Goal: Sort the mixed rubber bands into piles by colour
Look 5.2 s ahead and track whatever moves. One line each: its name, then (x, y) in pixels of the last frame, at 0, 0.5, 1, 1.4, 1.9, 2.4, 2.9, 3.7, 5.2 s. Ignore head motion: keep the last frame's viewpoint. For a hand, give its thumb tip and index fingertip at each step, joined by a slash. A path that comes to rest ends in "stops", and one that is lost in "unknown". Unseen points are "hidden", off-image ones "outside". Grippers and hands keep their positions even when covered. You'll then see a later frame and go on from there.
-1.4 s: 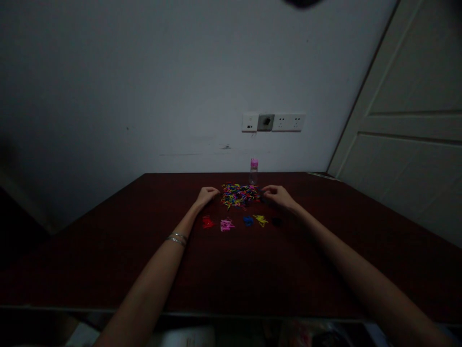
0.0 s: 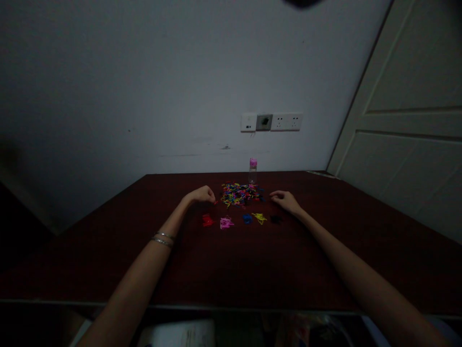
red rubber band: (215, 203) (210, 212) hidden hidden hidden hidden hidden hidden hidden
pink rubber band: hidden hidden hidden hidden (245, 203) (243, 204) (227, 214) hidden hidden
yellow rubber band: hidden hidden hidden hidden hidden hidden (229, 205) (228, 207) (259, 214)
left hand: (212, 203)/(213, 204) (209, 206)/(210, 207) (211, 185)/(212, 190) (213, 188)/(214, 193) (213, 188)/(214, 193) (212, 188)/(214, 193) (214, 188)/(215, 193) (227, 207)/(226, 207) (257, 211)/(259, 212)
right hand: (274, 199)/(270, 196) (274, 199)/(270, 196) (273, 198)/(269, 197) (253, 205)/(249, 202) (247, 206)/(243, 204) (246, 206)/(241, 203) (231, 215)/(225, 210) (256, 198)/(252, 194) (267, 197)/(263, 195)

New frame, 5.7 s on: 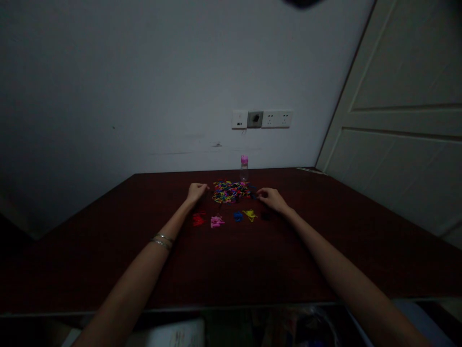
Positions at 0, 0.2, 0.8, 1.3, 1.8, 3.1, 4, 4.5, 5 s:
blue rubber band: hidden (253, 196) (252, 192) (239, 205) hidden hidden hidden hidden hidden
blue rubber band: hidden hidden hidden hidden (217, 198) (237, 206) hidden hidden hidden
left hand: (208, 186)/(209, 190) (200, 186)/(203, 189) (203, 188)/(205, 192) (203, 189)/(206, 191) (217, 196)/(216, 199) (236, 204)/(237, 206) (214, 180)/(214, 185) (203, 182)/(205, 187) (205, 184)/(206, 189)
right hand: (260, 197)/(256, 194) (257, 198)/(255, 194) (256, 194)/(251, 192) (244, 209)/(237, 206) (253, 199)/(248, 196) (263, 196)/(258, 194) (255, 197)/(252, 194) (254, 197)/(249, 193) (262, 198)/(258, 194)

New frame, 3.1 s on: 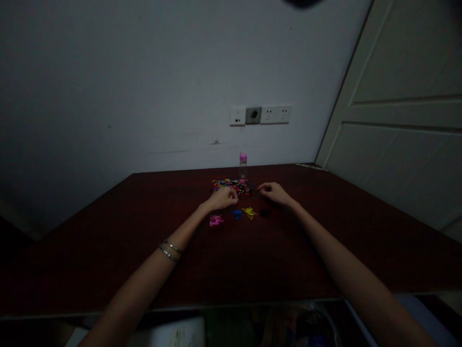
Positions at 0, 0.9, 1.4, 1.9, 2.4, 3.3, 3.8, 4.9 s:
black rubber band: hidden (252, 193) (252, 192) (258, 193) (259, 193) (267, 203) hidden hidden
red rubber band: hidden hidden hidden hidden (252, 196) (252, 196) (249, 195) (200, 209)
left hand: (236, 202)/(237, 204) (213, 179)/(213, 183) (202, 180)/(204, 185) (205, 183)/(206, 187) (204, 183)/(206, 187) (238, 192)/(239, 192) (244, 195)/(244, 196) (195, 209)/(198, 211)
right hand: (263, 193)/(258, 191) (255, 195)/(252, 191) (254, 194)/(249, 190) (262, 196)/(258, 191) (266, 196)/(259, 192) (271, 202)/(267, 202) (269, 200)/(265, 200) (255, 198)/(252, 196)

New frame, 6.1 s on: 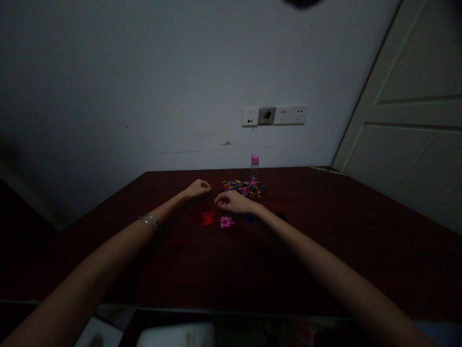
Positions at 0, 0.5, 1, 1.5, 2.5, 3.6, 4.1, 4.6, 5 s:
blue rubber band: hidden (236, 200) (239, 203) (250, 207) hidden hidden hidden hidden hidden
black rubber band: hidden hidden hidden hidden (268, 196) (277, 209) hidden hidden hidden
yellow rubber band: hidden hidden hidden hidden hidden hidden (223, 198) (222, 196) (233, 192)
left hand: (210, 191)/(211, 191) (234, 202)/(236, 201) (235, 205)/(237, 205) (249, 207)/(248, 210) (214, 185)/(215, 191) (221, 195)/(221, 195) (222, 198)/(224, 197) (221, 195)/(221, 195) (233, 192)/(232, 193)
right hand: (224, 206)/(215, 206) (268, 195)/(263, 194) (271, 197)/(267, 196) (270, 196)/(267, 191) (268, 194)/(269, 197) (282, 209)/(277, 208) stops

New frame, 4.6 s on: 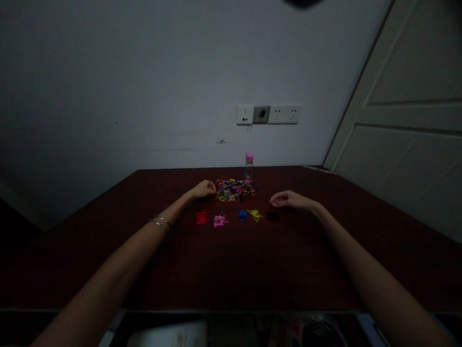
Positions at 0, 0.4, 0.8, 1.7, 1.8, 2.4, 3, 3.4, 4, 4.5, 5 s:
yellow rubber band: (217, 195) (227, 191) (254, 208) hidden hidden hidden hidden hidden hidden hidden hidden
yellow rubber band: hidden hidden hidden hidden hidden (252, 195) (254, 198) (256, 209) hidden hidden hidden
red rubber band: hidden hidden hidden hidden hidden hidden hidden (216, 193) (215, 199) (200, 209) hidden
left hand: (215, 194)/(215, 194) (227, 191)/(226, 192) (254, 206)/(252, 206) (206, 182)/(206, 180) (204, 182)/(204, 180) (202, 183)/(204, 181) (205, 182)/(206, 183) (214, 192)/(215, 193) (213, 198)/(214, 199) (197, 207)/(199, 205) (203, 190)/(203, 190)
right hand: (275, 206)/(270, 204) (274, 206)/(270, 204) (274, 206)/(269, 203) (264, 197)/(262, 195) (260, 196)/(257, 193) (254, 194)/(252, 193) (256, 200)/(256, 199) (260, 209)/(256, 207) (262, 205)/(258, 204) (263, 205)/(259, 204) (257, 200)/(255, 199)

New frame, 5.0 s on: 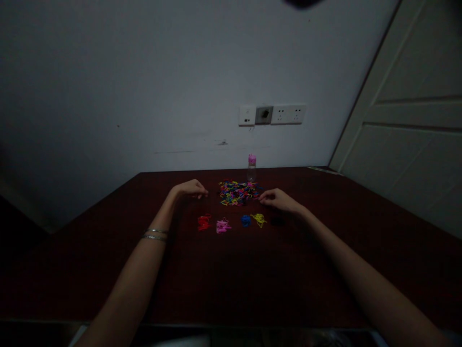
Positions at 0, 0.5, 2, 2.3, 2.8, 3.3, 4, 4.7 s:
black rubber band: hidden (246, 201) (273, 210) hidden hidden hidden hidden hidden
black rubber band: hidden hidden hidden (244, 202) (244, 202) (252, 201) (279, 217) hidden
left hand: (205, 193)/(205, 194) (209, 190)/(210, 193) (241, 203)/(244, 202) (243, 203)/(244, 203) (242, 201)/(242, 204) (250, 200)/(251, 202) (275, 217)/(280, 218) (208, 183)/(209, 188)
right hand: (261, 203)/(259, 202) (249, 202)/(244, 202) (275, 208)/(273, 209) stops

